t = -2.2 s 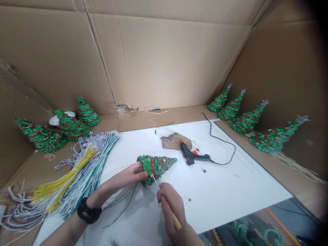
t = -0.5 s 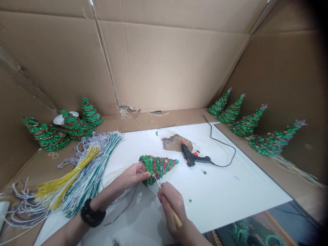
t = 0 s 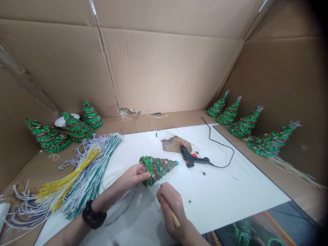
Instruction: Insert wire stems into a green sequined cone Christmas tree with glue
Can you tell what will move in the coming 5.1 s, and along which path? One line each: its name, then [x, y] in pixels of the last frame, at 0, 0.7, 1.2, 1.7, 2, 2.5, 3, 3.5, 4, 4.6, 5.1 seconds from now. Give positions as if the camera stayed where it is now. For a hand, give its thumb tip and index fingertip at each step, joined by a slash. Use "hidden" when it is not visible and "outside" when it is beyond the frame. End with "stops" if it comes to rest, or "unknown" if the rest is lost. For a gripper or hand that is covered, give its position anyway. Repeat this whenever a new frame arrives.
wooden-handled awl: [168, 204] [188, 198] [188, 194] stops
pale yellow wire stem: [180, 139] [180, 139] [184, 131] [188, 120] [171, 158] [197, 207] [202, 162] [215, 146] [226, 135] [196, 136] [198, 136]
left hand: [154, 174]/[149, 175] [149, 163]/[143, 171] unknown
right hand: [163, 196]/[161, 208] [197, 205]/[185, 188] [188, 133]/[186, 132] [191, 120]/[187, 122] [174, 159]/[172, 161] [233, 205]/[208, 202] [234, 166]/[211, 132] [259, 129]/[247, 102] [291, 106]/[291, 89] [173, 146]/[164, 134] [190, 140]/[184, 142]

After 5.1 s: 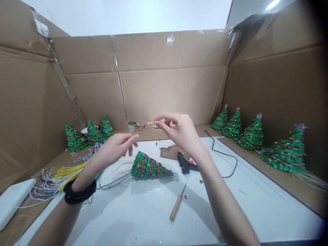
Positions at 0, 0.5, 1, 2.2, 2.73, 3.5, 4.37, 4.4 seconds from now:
pale yellow wire stem: [167, 123] [173, 150] [175, 155] [175, 156] [175, 160] [174, 165] [163, 162] [162, 162]
left hand: [140, 138]/[137, 149] [145, 155]/[146, 164] [145, 156]/[149, 160] [145, 157]/[151, 160] [144, 156]/[151, 159] [143, 157]/[152, 160] stops
right hand: [155, 122]/[154, 126] [155, 148]/[153, 151] [156, 157]/[153, 159] [155, 159]/[154, 164] [155, 161]/[153, 165] [155, 161]/[153, 165] [158, 161]/[159, 166] [157, 161]/[158, 166]

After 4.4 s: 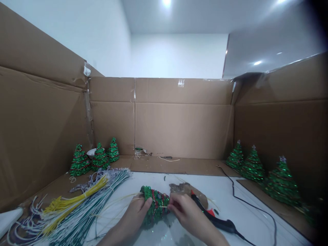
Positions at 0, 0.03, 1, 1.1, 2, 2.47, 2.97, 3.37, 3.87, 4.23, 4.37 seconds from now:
pale yellow wire stem: [177, 208] [176, 207] [166, 206] [164, 205] [164, 197] [163, 197] hidden hidden hidden hidden hidden
black hot glue gun: [211, 218] [211, 218] [211, 218] [211, 218] [211, 218] [211, 218] [204, 212] [207, 213] [213, 198] [205, 204] [203, 206]
left hand: [153, 196]/[159, 204] [153, 195]/[159, 204] [153, 199]/[154, 215] [153, 198]/[154, 213] [153, 191]/[157, 204] [152, 204]/[154, 208] [156, 209]/[156, 209] [163, 206]/[158, 210] [163, 207]/[163, 205] [163, 207]/[166, 201] [164, 206]/[166, 200]
right hand: [170, 204]/[171, 213] [169, 205]/[170, 213] [168, 204]/[168, 209] [166, 204]/[167, 209] [162, 199]/[167, 211] [163, 194]/[168, 207] [213, 213]/[200, 199] [216, 222]/[208, 213] [215, 195]/[211, 211] [208, 201]/[204, 217] unknown

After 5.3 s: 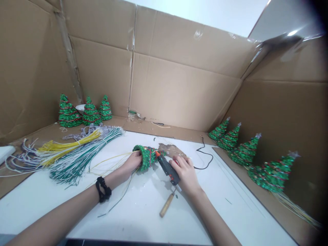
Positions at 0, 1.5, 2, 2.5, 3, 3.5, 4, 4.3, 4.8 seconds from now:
black hot glue gun: [168, 169] [186, 165] [193, 172] stops
right hand: [172, 166]/[169, 165] [192, 173]/[186, 166] [192, 165]/[184, 158] [158, 148]/[157, 150] [155, 149]/[155, 152] [157, 148]/[155, 151] [150, 151]/[145, 148] stops

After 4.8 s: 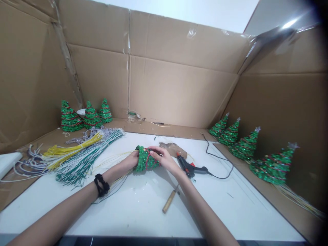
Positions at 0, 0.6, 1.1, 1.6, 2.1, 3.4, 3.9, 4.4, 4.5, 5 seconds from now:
wooden-handled awl: [172, 195] [172, 195] [172, 195] [172, 195] [172, 195] [173, 148] [171, 150] [170, 146] [169, 145] [164, 142]
left hand: [151, 156]/[152, 158] [151, 156]/[152, 158] [150, 156]/[153, 158] [150, 156]/[152, 158] [149, 155]/[150, 160] [150, 157]/[154, 158] [150, 157]/[153, 161] [144, 150]/[150, 158] [147, 152]/[154, 160] [147, 153]/[153, 162]
right hand: [149, 152]/[146, 150] [150, 153]/[146, 150] [150, 152]/[146, 150] [150, 152]/[147, 150] [154, 149]/[148, 149] [171, 149]/[171, 148] [167, 151]/[169, 151] [166, 146]/[167, 147] [165, 145]/[166, 146] [160, 141]/[161, 143]

